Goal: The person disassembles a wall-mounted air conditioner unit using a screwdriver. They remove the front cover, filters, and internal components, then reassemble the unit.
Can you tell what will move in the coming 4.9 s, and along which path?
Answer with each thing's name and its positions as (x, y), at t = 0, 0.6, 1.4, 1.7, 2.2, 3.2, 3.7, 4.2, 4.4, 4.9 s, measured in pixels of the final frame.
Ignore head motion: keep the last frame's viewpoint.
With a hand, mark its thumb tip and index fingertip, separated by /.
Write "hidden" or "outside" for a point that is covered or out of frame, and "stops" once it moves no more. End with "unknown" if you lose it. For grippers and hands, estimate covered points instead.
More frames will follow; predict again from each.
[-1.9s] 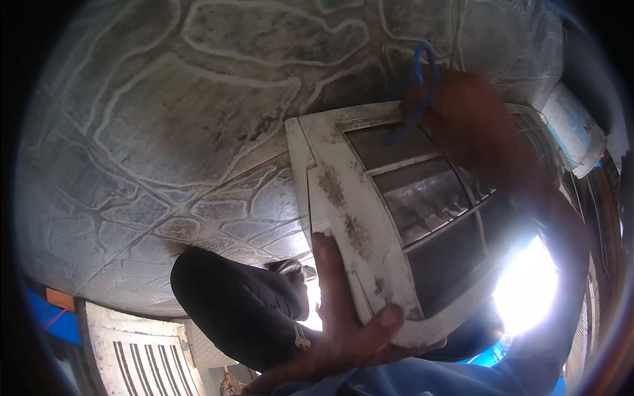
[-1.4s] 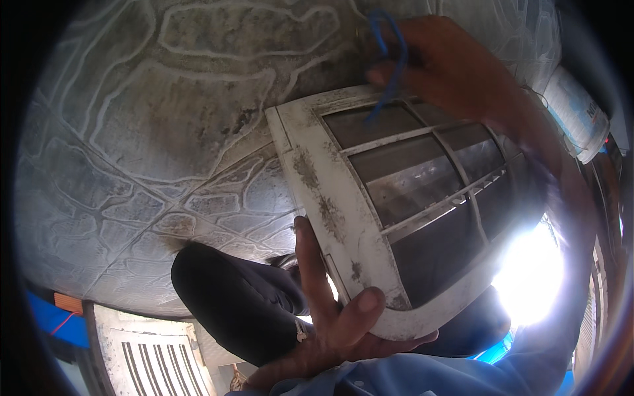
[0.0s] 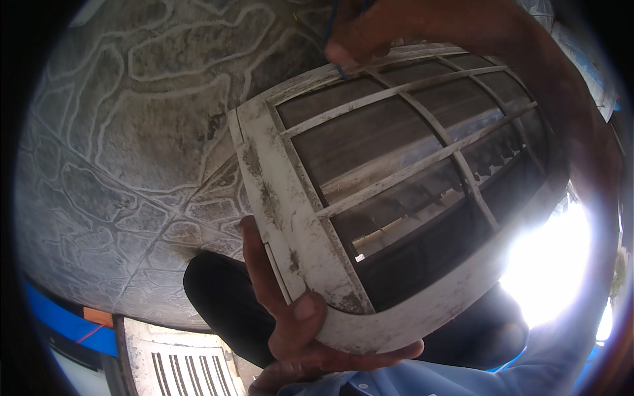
white air conditioner indoor unit: (401, 183) (392, 183) (399, 197) (402, 195) (406, 196) (417, 191) (411, 206) (444, 271) (450, 276) (453, 283)
blue wire: (334, 25) (360, 24) (368, 14) (353, 9) (366, 7) (379, 30) (392, 90) (504, 173) (493, 154) (504, 167)
left hand: (399, 332)/(300, 265) (417, 334)/(316, 296) (424, 346)/(320, 308) (424, 339)/(340, 313) (424, 341)/(384, 346) (429, 345)/(387, 329) (307, 102)/(295, 96) (376, 199)/(372, 182) (398, 246)/(389, 218) (426, 249)/(415, 170)
right hand: (340, 30)/(342, 2) (364, 39)/outside (377, 74)/(361, 70) (373, 75)/(352, 63) (375, 67)/(350, 61) outside (422, 84)/(407, 46) (509, 213)/(513, 146) (515, 183)/(525, 161) (417, 121)/(445, 105)

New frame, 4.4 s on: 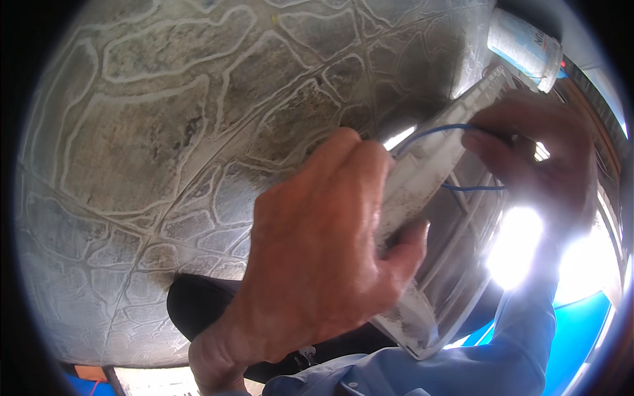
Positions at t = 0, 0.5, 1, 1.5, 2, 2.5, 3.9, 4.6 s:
white air conditioner indoor unit: (446, 228) (444, 237) (416, 230) (381, 218) (390, 218) (395, 208) (432, 223) (426, 218)
blue wire: (456, 127) (465, 136) (466, 78) (362, 74) (383, 65) (427, 96) (406, 28) (397, 27)
left hand: (395, 216)/(382, 193) (420, 211)/(390, 151) (363, 171)/(339, 122) (308, 93)/(286, 89) (356, 119)/(325, 91) (350, 119)/(324, 83) (369, 202)/(356, 170) (367, 198)/(359, 168)
right hand: (478, 145)/(482, 129) (400, 107)/(413, 94) (478, 204)/(452, 152) (427, 136)/(409, 116) (446, 115)/(435, 116) (434, 130)/(425, 121) (430, 181)/(395, 122) (432, 146)/(403, 117)

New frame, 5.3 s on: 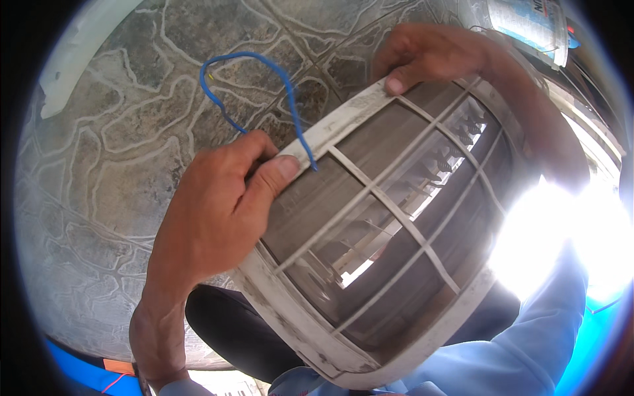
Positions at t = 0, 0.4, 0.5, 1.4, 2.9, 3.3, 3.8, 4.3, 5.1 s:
white air conditioner indoor unit: (386, 218) (409, 191) (405, 187) (443, 167) (378, 148) (383, 187) (371, 215) (355, 186) (393, 178)
blue wire: (248, 54) (228, 65) (221, 71) (200, 124) hidden hidden hidden hidden hidden
left hand: (289, 162)/(269, 178) (289, 172)/(266, 171) (283, 175)/(271, 169) (293, 225)/(272, 202) (259, 289)/(203, 219) (216, 261)/(174, 182) (307, 321)/(271, 210) (315, 263)/(276, 237) (296, 233)/(261, 234)
right hand: (385, 97)/(382, 85) (446, 55)/(435, 55) (446, 60)/(430, 54) (489, 56)/(473, 46) (507, 47)/(509, 38) (444, 219)/(430, 210) (361, 232)/(337, 193) (360, 223)/(337, 180) (374, 214)/(357, 171)

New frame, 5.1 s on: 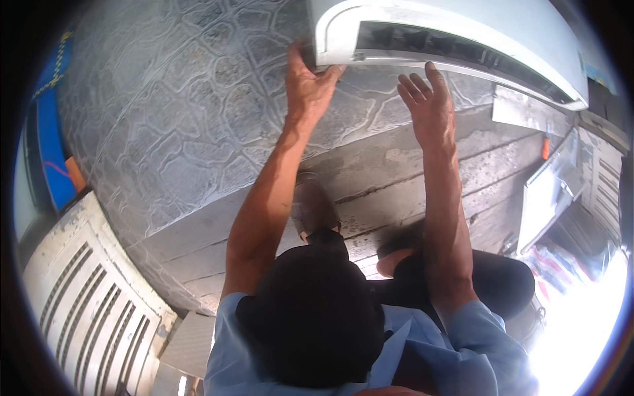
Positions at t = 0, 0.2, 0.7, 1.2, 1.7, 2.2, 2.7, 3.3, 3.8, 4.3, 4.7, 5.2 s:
white air conditioner indoor unit: (456, 35) (460, 44) (438, 22) (448, 4) (525, 14) outside hidden hidden hidden outside (539, 11) outside
left hand: (343, 64)/(313, 40) (336, 64)/(320, 44) (301, 43)/(295, 25) (240, 45)/(234, 34) (527, 54)/(539, 28) unknown
right hand: (434, 67)/(428, 72) (473, 80)/(449, 80) (492, 70)/(472, 55) (473, 61)/(463, 49) (473, 35)/(464, 23) outside (551, 55)/(575, 44) unknown

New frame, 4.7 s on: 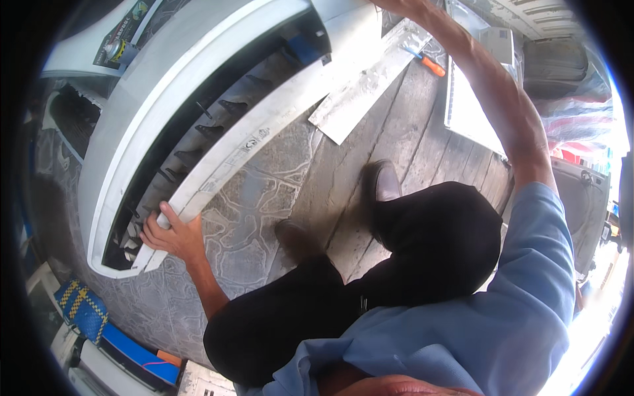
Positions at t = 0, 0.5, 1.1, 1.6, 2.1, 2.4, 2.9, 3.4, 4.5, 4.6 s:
white air conditioner indoor unit: (213, 109) (189, 104) (189, 105) (203, 95) (210, 92) (184, 99) (216, 54) (263, 19) (199, 123) (200, 127)
left hand: (193, 199)/(162, 200) (193, 203)/(172, 195) (132, 250)/(115, 228) (128, 249)/(114, 215) (119, 253)/(103, 216) (60, 231)/(57, 210) (67, 172)/(48, 146) outside (166, 215)/(139, 204) (168, 212)/(143, 203)
right hand: outside (315, 32)/(309, 1) (335, 18)/outside (339, 26)/(318, 1) outside outside (313, 17)/(311, 2) (309, 27)/(323, 2) (295, 73)/(257, 43) (296, 68)/(261, 41)

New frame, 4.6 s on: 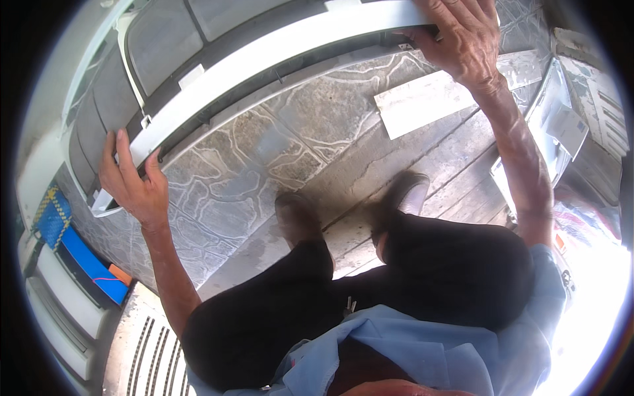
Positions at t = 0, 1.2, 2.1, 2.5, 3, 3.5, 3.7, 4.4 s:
white air conditioner indoor unit: (248, 45) (116, 165) (136, 148) (128, 143) (113, 129) (123, 140) (131, 142) (134, 138)
left hand: (155, 144)/(124, 127) (117, 228)/(102, 230) (149, 189)/(148, 173) (150, 185)/(149, 173) (139, 191)/(136, 178) (143, 182)/(136, 175) (147, 183)/(143, 176) (155, 171)/(147, 186)
right hand: (411, 32)/outside (146, 192)/(127, 182) (113, 198)/(98, 198) (114, 202)/(99, 199) (84, 232)/(76, 205) (105, 202)/(102, 184) (112, 201)/(108, 183) (111, 199)/(111, 191)

